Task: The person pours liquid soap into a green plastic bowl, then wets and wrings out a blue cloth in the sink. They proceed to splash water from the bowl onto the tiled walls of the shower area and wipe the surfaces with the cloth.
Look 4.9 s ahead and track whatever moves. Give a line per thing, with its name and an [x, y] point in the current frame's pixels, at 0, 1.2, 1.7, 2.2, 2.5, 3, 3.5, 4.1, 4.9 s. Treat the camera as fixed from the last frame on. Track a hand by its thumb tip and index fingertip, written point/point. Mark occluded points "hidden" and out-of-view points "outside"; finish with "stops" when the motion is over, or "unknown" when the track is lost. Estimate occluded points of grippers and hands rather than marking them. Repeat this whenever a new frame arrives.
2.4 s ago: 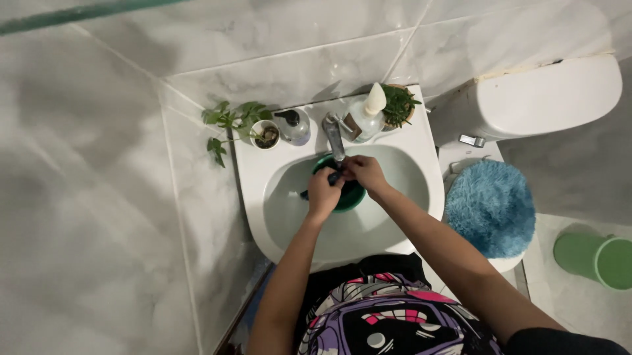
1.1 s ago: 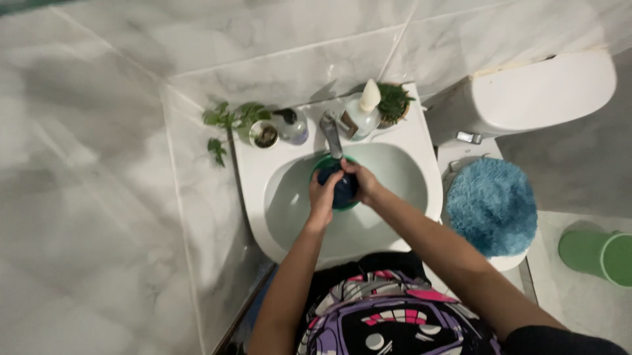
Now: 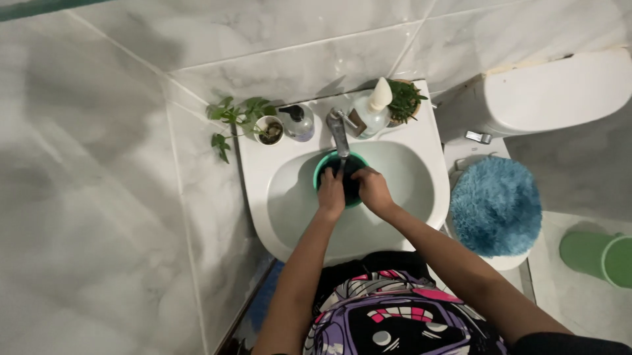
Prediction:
dark blue cloth: [346, 181] [344, 169] [344, 180] [339, 179] [338, 179] [334, 176] [344, 187] [347, 190] [346, 180]
left hand: [341, 189]/[340, 172] [345, 195]/[328, 182] [352, 204]/[334, 186] [347, 185]/[329, 179] [348, 181]/[328, 174] [350, 181]/[332, 174] [330, 168]/[322, 167] [340, 165]/[337, 163] [329, 167]/[328, 178]
right hand: [362, 178]/[354, 178] [359, 186]/[356, 153] [365, 156]/[357, 148] [347, 137]/[339, 114] [344, 129]/[345, 108] [342, 155]/[350, 155] [350, 163]/[349, 174] [339, 164]/[343, 164] [353, 162]/[358, 172]

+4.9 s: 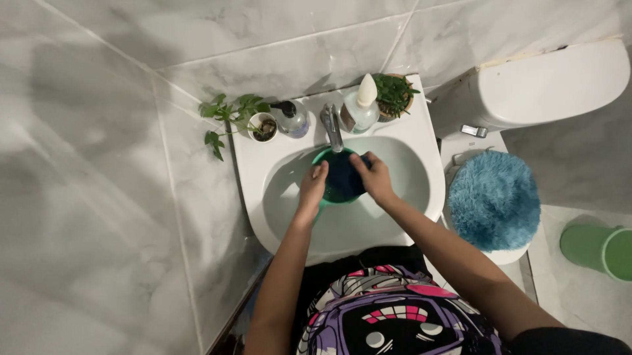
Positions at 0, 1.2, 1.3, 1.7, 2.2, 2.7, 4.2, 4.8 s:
dark blue cloth: [343, 174] [391, 185] [389, 190] [399, 226] [415, 286] outside hidden hidden
green plastic bowl with handle: [339, 179] [346, 186] [349, 195] [397, 272] outside outside outside outside
left hand: [325, 162]/[325, 173] [325, 203]/[321, 210] [325, 209]/[323, 217] [346, 230]/[346, 240] [417, 351]/[384, 317] outside outside outside
right hand: [350, 156]/[355, 166] [393, 158]/[395, 160] [387, 170]/[395, 170] [374, 174]/[372, 170] [366, 264]/[357, 261] outside outside outside

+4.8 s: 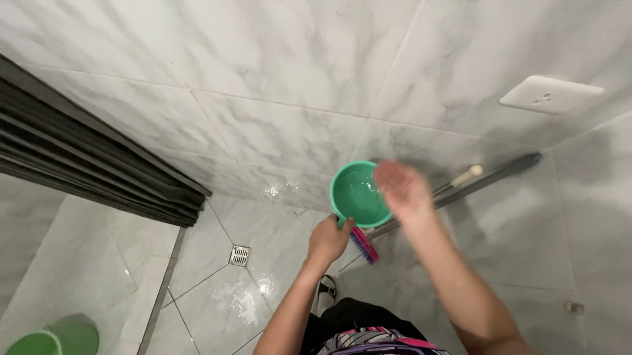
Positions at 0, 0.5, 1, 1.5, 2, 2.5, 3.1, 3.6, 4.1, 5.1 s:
green plastic bowl with handle: [362, 194] [328, 196] [272, 191] [206, 154] [171, 158] [170, 154] [213, 158] [319, 186] [379, 205] [405, 210]
left hand: [352, 221]/[341, 227] [319, 225]/[323, 241] [264, 220]/[266, 231] [194, 186]/[204, 197] [162, 183]/[172, 199] [155, 182]/[163, 190] [195, 186]/[202, 195] [300, 213]/[297, 225] [359, 227]/[352, 236] [384, 230]/[376, 244]
right hand: [403, 169]/[394, 164] [331, 121]/[322, 113] [295, 183]/[298, 186] [232, 96]/[223, 90] [188, 105]/[178, 102] [222, 158]/[228, 161] [263, 129]/[254, 124] [348, 135]/[339, 125] [386, 203]/[383, 203] [453, 160]/[448, 150]

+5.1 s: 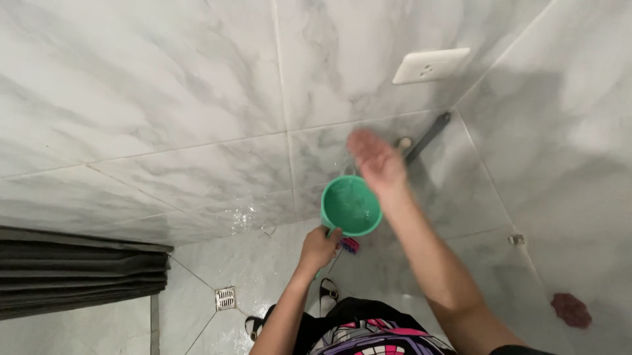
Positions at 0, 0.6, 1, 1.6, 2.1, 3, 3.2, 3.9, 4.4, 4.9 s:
green plastic bowl with handle: [352, 205] [391, 221] [419, 227] [431, 269] [423, 322] outside outside outside outside outside
left hand: [339, 231]/[338, 246] [374, 245]/[368, 256] [395, 249]/[387, 257] [398, 274]/[384, 268] [388, 316]/[375, 315] outside outside outside outside outside
right hand: [378, 143]/[370, 135] [391, 212]/[387, 207] [458, 216]/[455, 210] [533, 250]/[529, 234] [414, 309]/[410, 304] [460, 353]/outside outside outside outside outside/[400, 351]

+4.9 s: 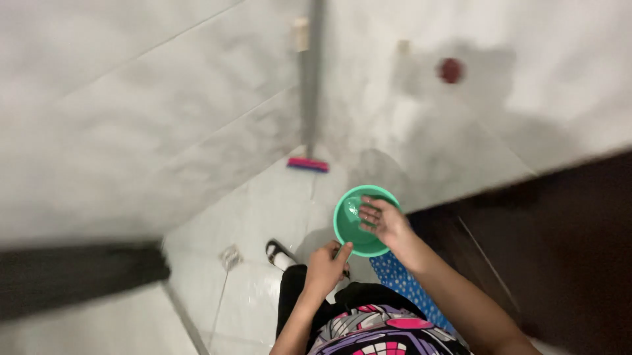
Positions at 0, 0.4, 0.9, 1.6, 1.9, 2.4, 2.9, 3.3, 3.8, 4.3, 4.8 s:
green plastic bowl with handle: [366, 221] [269, 301] outside outside outside outside outside outside outside outside outside
left hand: [349, 247]/[349, 257] [264, 341]/[271, 351] outside outside outside outside outside outside outside outside outside
right hand: [374, 203]/[363, 199] [278, 266]/[270, 266] outside outside outside outside outside outside outside outside outside

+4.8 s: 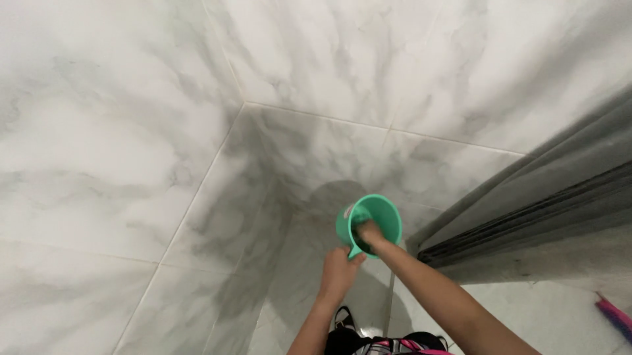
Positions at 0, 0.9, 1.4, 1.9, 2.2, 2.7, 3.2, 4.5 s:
green plastic bowl with handle: [371, 224] [342, 225] [312, 204] [326, 221] [300, 226] [300, 236] [251, 245] [205, 299]
left hand: [361, 254]/[353, 258] [332, 256]/[321, 247] [312, 236]/[311, 240] [329, 253]/[321, 254] [311, 256]/[310, 264] [305, 270]/[293, 266] [264, 279]/[256, 280] [211, 343]/[201, 337]
right hand: [354, 226]/[356, 231] [337, 241]/[343, 245] [327, 152]/[315, 147] [314, 243]/[309, 249] [286, 163]/[273, 159] [290, 254]/[292, 252] [245, 204]/[235, 205] [222, 307]/[233, 300]

